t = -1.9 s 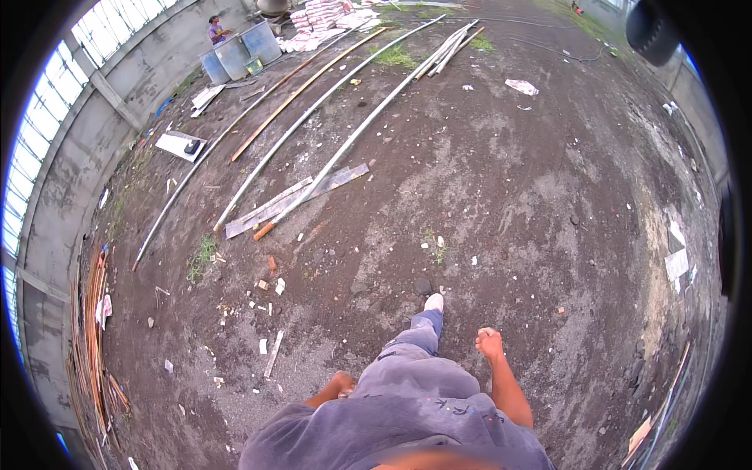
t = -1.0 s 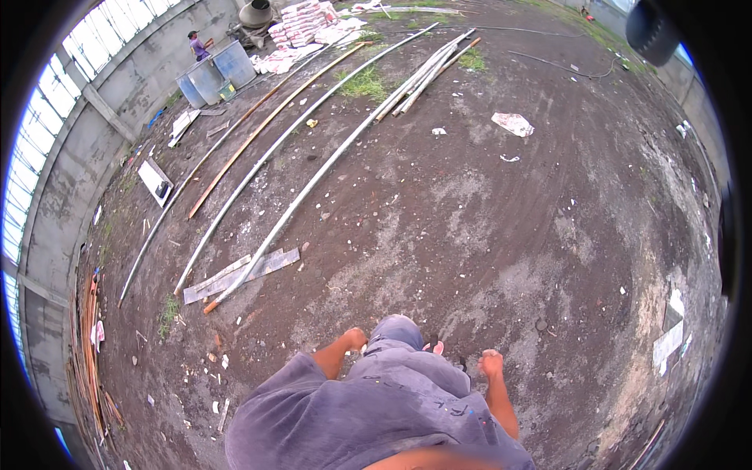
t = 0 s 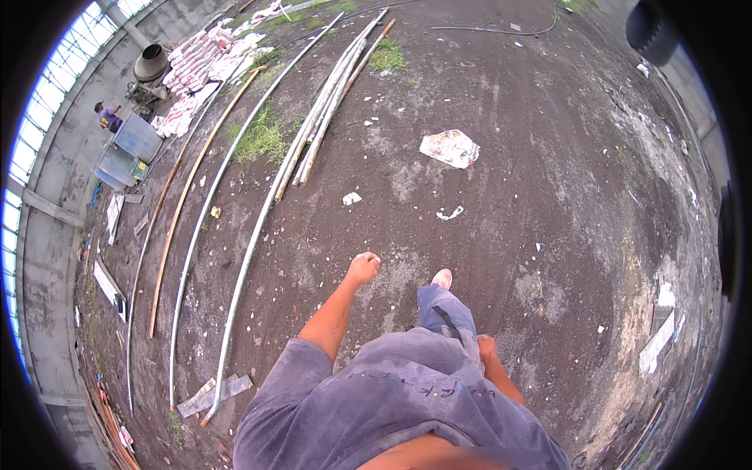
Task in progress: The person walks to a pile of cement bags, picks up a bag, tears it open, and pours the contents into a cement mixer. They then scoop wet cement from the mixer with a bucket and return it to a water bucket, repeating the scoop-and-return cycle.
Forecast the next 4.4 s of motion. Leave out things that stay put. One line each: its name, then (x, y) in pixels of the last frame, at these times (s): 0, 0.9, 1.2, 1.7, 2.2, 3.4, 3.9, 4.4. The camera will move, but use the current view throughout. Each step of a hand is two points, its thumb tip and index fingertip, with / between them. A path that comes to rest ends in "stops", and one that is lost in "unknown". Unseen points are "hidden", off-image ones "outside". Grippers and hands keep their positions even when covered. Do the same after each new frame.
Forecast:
left hand: (375, 261)/(376, 264) (375, 162)/(377, 166) (375, 90)/(376, 94) (384, 110)/(383, 116) (390, 51)/(391, 54) (390, 23)/(388, 27) outside/(381, 2) (374, 5)/(375, 7)
right hand: (475, 341)/(475, 341) (483, 165)/(482, 170) (476, 142)/(474, 147) (461, 66)/(460, 70) (463, 64)/(463, 68) (434, 10)/(434, 12) (426, 7)/(427, 8) outside

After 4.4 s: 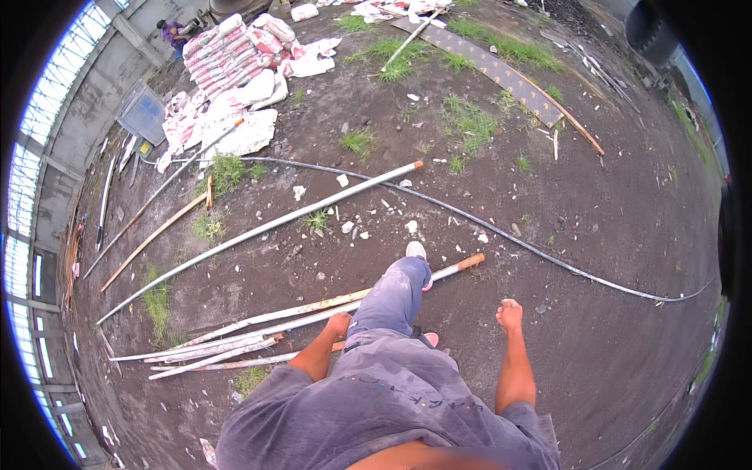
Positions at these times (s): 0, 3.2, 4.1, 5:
left hand: (352, 318)/(351, 321) (322, 47)/(322, 51) (299, 19)/(300, 20) (279, 13)/(280, 14)
right hand: (501, 302)/(498, 303) (371, 24)/(371, 26) (341, 4)/(342, 6) outside

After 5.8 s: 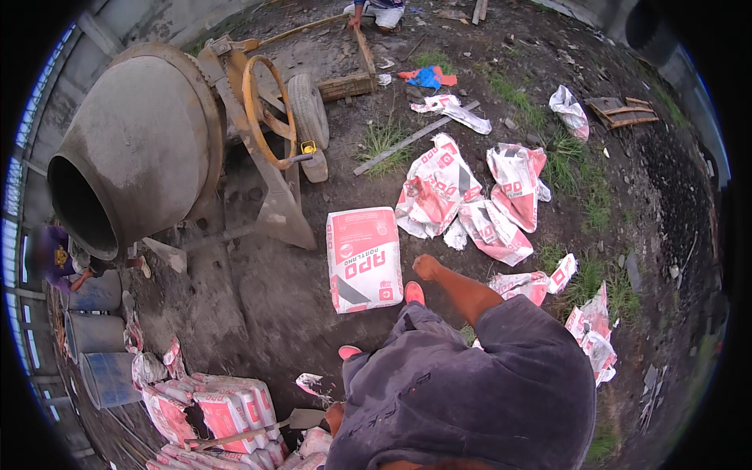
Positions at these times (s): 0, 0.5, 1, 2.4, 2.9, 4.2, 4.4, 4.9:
left hand: (333, 393)/(336, 392) (300, 361)/(304, 359) (322, 372)/(326, 372) (326, 376)/(329, 375) (323, 372)/(327, 371) stops
right hand: (419, 274)/(421, 270) (409, 298)/(409, 299) (427, 296)/(426, 293) (417, 303)/(418, 302) (406, 298)/(406, 297) (403, 295)/(405, 293) (403, 296)/(406, 294) (397, 280)/(397, 280)

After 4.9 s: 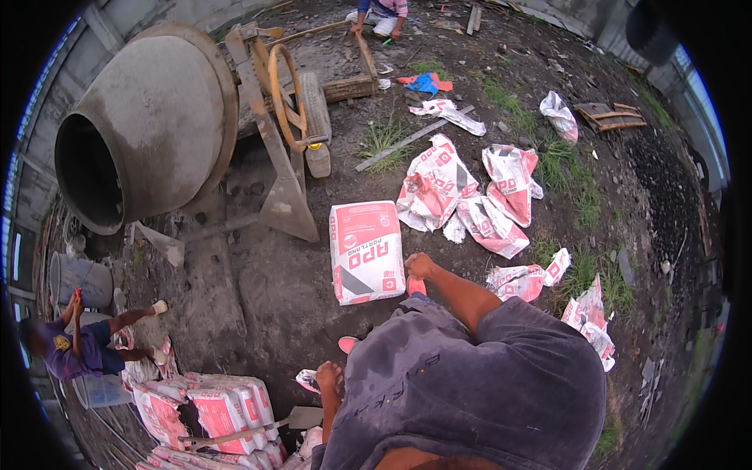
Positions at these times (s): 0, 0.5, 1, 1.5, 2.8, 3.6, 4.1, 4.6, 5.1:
left hand: (328, 362)/(330, 361) (328, 363)/(330, 361) (331, 367)/(333, 366) (331, 366)/(333, 364) (329, 366)/(331, 365) (322, 365)/(325, 365) (335, 342)/(333, 345) (345, 302)/(332, 308) (349, 296)/(342, 302)
right hand: (404, 264)/(403, 265) (413, 265)/(410, 263) (433, 286)/(434, 284) (423, 280)/(421, 277) (426, 284)/(424, 281) (422, 291)/(424, 290) (407, 294)/(412, 298) (410, 287)/(414, 295) (416, 279)/(412, 284)

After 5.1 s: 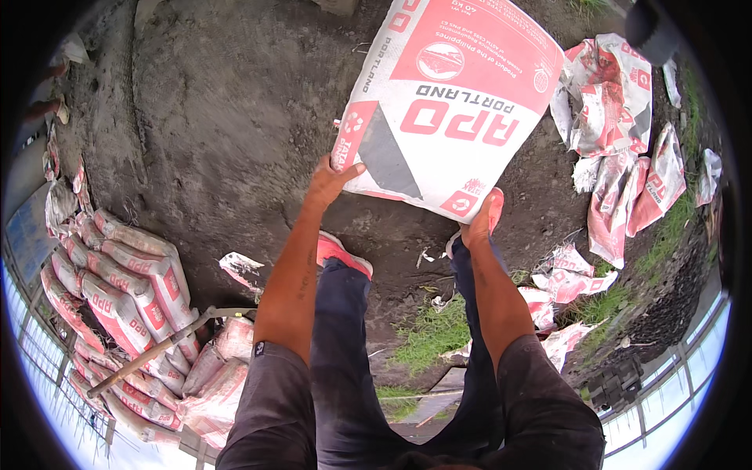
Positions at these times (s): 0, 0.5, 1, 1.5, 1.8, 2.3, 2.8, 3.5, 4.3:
red and white APO cement bag: (444, 108) (445, 108) (451, 236) (433, 287) (416, 325) (343, 247) (355, 225) (323, 224) (323, 224)
left hand: (362, 167)/(340, 160) (363, 169)/(355, 161) (362, 311)/(370, 292) (367, 346)/(375, 334) (322, 376)/(336, 358) (299, 304)/(318, 287) (305, 296)/(331, 293) (350, 392)/(356, 383) (394, 428)/(398, 420)
right hand: (494, 196)/(476, 188) (501, 197)/(483, 184) (559, 274)/(534, 261) (526, 284)/(511, 282) (535, 305)/(517, 303) (406, 188)/(420, 203) (427, 174)/(461, 127) (422, 120)/(425, 101) (319, 378)/(319, 366)

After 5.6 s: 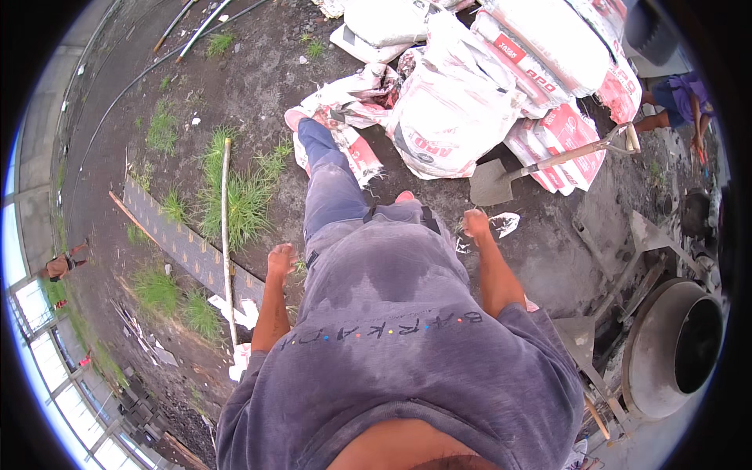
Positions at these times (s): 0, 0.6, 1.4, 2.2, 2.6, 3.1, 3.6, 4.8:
thin metal blade: hidden hidden hidden hidden hidden hidden (415, 92) (388, 5)
left hand: (294, 257)/(295, 254) (244, 196)/(246, 199) (189, 207)/(194, 207) (237, 220)/(241, 224) (324, 71)/(326, 74) (387, 70)/(387, 73) (405, 91)/(407, 89) (361, 17)/(358, 21)
right hand: (462, 205)/(461, 206) (426, 167)/(426, 172) (384, 202)/(385, 200) (395, 152)/(398, 156) (491, 88)/(497, 91) (535, 19)/(555, 27) (613, 133)/(628, 125) (523, 22)/(544, 29)

